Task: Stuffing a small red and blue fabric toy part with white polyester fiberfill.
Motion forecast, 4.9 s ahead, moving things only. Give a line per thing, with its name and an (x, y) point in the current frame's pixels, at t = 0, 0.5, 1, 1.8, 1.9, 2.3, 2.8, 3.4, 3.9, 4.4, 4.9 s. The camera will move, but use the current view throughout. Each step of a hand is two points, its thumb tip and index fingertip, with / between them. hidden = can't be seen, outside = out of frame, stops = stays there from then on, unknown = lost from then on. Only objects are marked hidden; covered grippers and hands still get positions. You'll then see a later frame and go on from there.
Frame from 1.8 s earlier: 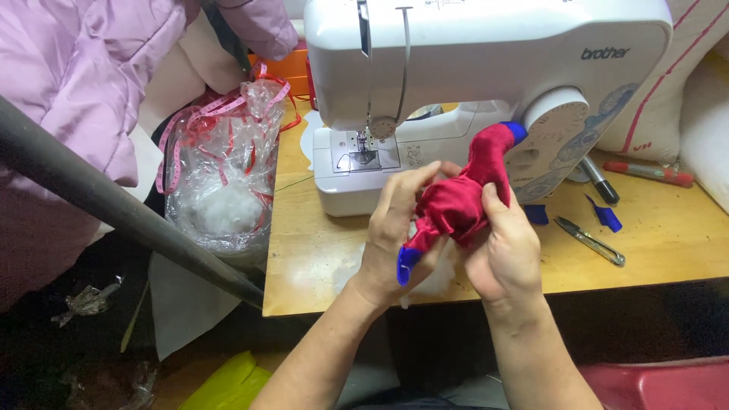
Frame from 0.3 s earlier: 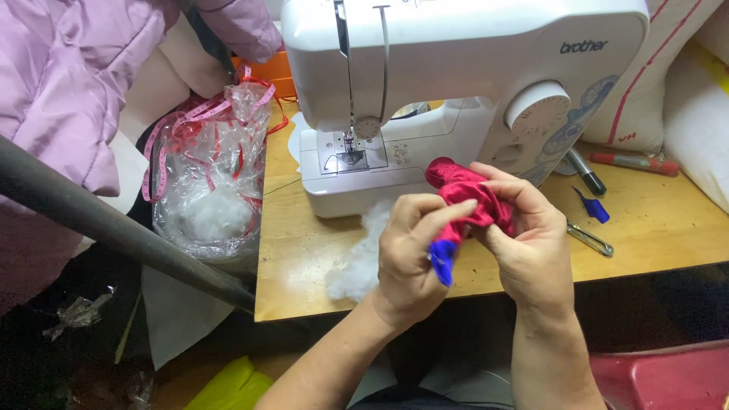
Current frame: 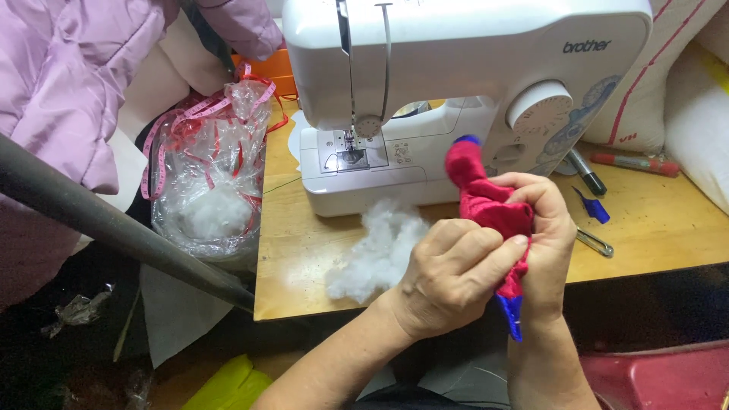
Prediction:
red and blue fabric toy part: (496, 214) (486, 209) (476, 209) (465, 195) (472, 202) (492, 216) (492, 211) (484, 201) (471, 203) (477, 201) (486, 211)
left hand: (503, 254)/(526, 239) (466, 198)/(478, 198) (466, 193)/(467, 191) (458, 180)/(477, 185) (465, 188)/(483, 189) (521, 235)/(513, 228) (488, 204)/(480, 191) (464, 199)/(473, 187) (454, 175)/(450, 175) (467, 178)/(454, 177) (481, 189)/(461, 176)
right hand: (493, 206)/(503, 206) (481, 217)/(460, 188) (477, 232)/(474, 188) (474, 208)/(477, 190) (482, 203)/(482, 193) (465, 229)/(484, 188) (487, 198)/(506, 185) (487, 193)/(522, 174) (485, 199)/(482, 184) (508, 206)/(508, 187) (478, 218)/(499, 206)

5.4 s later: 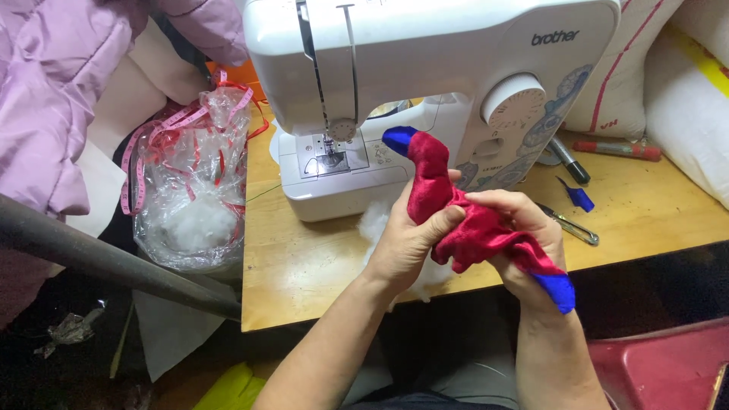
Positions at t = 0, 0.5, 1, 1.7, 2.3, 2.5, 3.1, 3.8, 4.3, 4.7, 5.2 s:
red and blue fabric toy part: (472, 227) (469, 230) (481, 229) (473, 232) (462, 223) (467, 219) (490, 235) (490, 232) (475, 230) (482, 229) (496, 228)
left hand: (461, 205)/(449, 170) (451, 199)/(456, 186) (476, 237)/(482, 227) (452, 210)/(468, 214) (442, 193)/(451, 204) (440, 187)/(451, 200) (489, 243)/(489, 229) (482, 234)/(487, 212) (453, 226)/(470, 203) (458, 205)/(480, 207) (483, 227)/(491, 223)
right hand: (458, 237)/(471, 190) (459, 229)/(457, 214) (465, 234)/(501, 229) (454, 226)/(460, 216) (456, 237)/(469, 189) (482, 220)/(474, 186) (474, 221)/(508, 247) (458, 231)/(478, 220) (463, 241)/(463, 185) (461, 251)/(464, 197) (483, 217)/(509, 210)

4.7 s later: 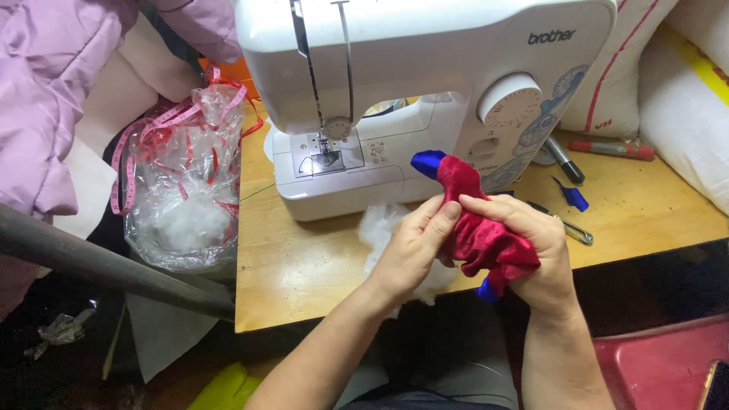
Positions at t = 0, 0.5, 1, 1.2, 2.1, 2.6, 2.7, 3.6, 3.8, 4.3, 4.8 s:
red and blue fabric toy part: (480, 230) (493, 229) (493, 230) (480, 230) (488, 232) (485, 234) (490, 234) (469, 257) (474, 260) (468, 268) (478, 269)
left hand: (456, 206)/(477, 208) (480, 229)/(488, 224) (482, 225)/(485, 206) (452, 197)/(455, 185) (468, 225)/(462, 221) (495, 251)/(485, 250) (496, 252)/(485, 248) (457, 235)/(454, 213) (467, 268)/(461, 232) (452, 263)/(455, 261) (474, 299)/(477, 285)
right hand: (459, 252)/(461, 198) (480, 218)/(507, 211) (477, 210)/(510, 227) (471, 232)/(484, 191) (471, 233)/(467, 198) (480, 225)/(489, 218) (500, 219)/(497, 214) (451, 254)/(456, 222) (442, 261)/(470, 216) (452, 276)/(455, 225) (466, 261)/(469, 242)

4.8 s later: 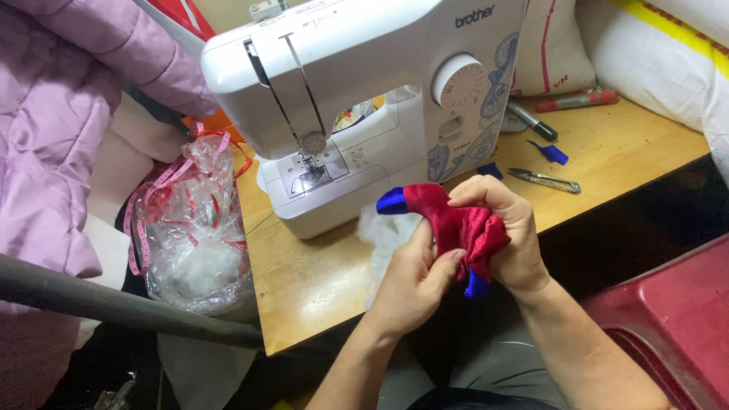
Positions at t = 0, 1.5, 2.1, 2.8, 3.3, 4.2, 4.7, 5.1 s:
red and blue fabric toy part: (458, 225) (480, 212) (462, 215) (438, 201) (505, 172) (453, 155) (446, 160) (429, 170)
clump of white fiberfill: (384, 239) (384, 239) (384, 239) (384, 239) (384, 239) (415, 211) (422, 221) (415, 227)
left hand: (461, 253)/(462, 241) (416, 214)/(398, 174) (412, 207)/(386, 162) (384, 183)/(379, 172) (414, 185)/(411, 168) (378, 228)/(371, 160) (424, 212)/(416, 184) (419, 213)/(409, 183)
right hand: (444, 221)/(443, 204) (480, 191)/(467, 188) (463, 191)/(454, 187) (460, 204)/(462, 184) (545, 155)/(556, 151) (439, 177)/(443, 176) (426, 186)/(430, 176) (418, 197)/(417, 194)

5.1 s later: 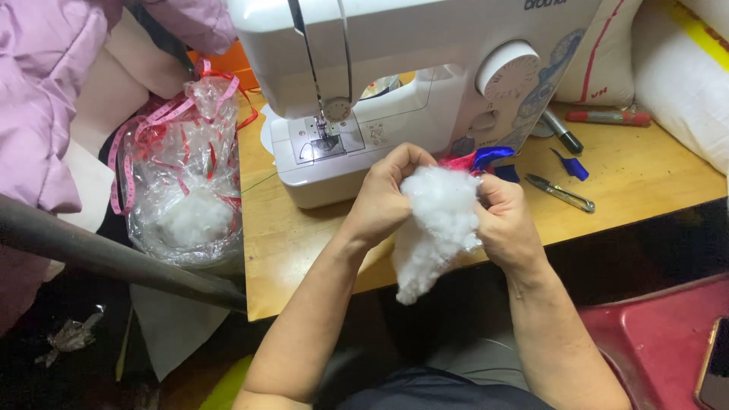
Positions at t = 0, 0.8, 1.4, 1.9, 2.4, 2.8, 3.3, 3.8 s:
red and blue fabric toy part: (465, 163) (479, 157) (470, 170) (482, 162) (476, 165) (468, 167) (465, 171) (460, 175)
clump of white fiberfill: (437, 222) (461, 214) (438, 216) (455, 214) (439, 218) (442, 226) (445, 233) (441, 226)
left hand: (444, 207)/(439, 173) (441, 213)/(455, 184) (436, 189)/(429, 172) (463, 232)/(457, 187) (436, 200)/(414, 146) (437, 201)/(442, 178) (433, 199)/(430, 186) (421, 200)/(414, 183)
right hand: (446, 190)/(445, 187) (446, 198)/(454, 169) (442, 198)/(433, 183) (449, 188)/(452, 165) (454, 188)/(448, 174) (451, 187)/(444, 177) (453, 196)/(445, 186) (443, 191)/(441, 187)

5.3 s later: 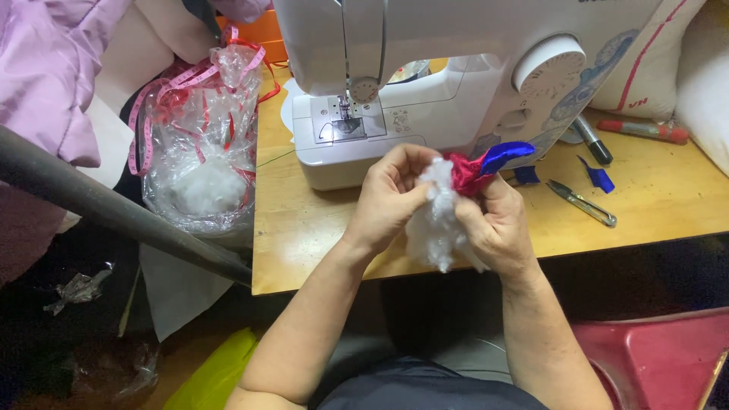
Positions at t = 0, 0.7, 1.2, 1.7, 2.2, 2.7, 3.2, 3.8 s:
red and blue fabric toy part: (470, 172) (501, 153) (456, 158) (444, 160) (456, 150) (433, 167) (449, 165) (458, 153)
clump of white fiberfill: (442, 219) (458, 207) (428, 234) (419, 220) (433, 224) (419, 229) (419, 227) (416, 215)
left hand: (442, 186)/(441, 163) (443, 203)/(464, 170) (421, 209)/(423, 178) (417, 172)/(392, 175) (420, 188)/(428, 186) (415, 171)/(411, 149) (420, 185)/(421, 161) (413, 201)/(387, 146)
right hand: (456, 193)/(449, 190) (481, 175)/(478, 147) (445, 195)/(432, 162) (424, 188)/(408, 176) (443, 169)/(429, 155) (427, 191)/(419, 184) (440, 189)/(435, 175) (443, 167)/(433, 155)

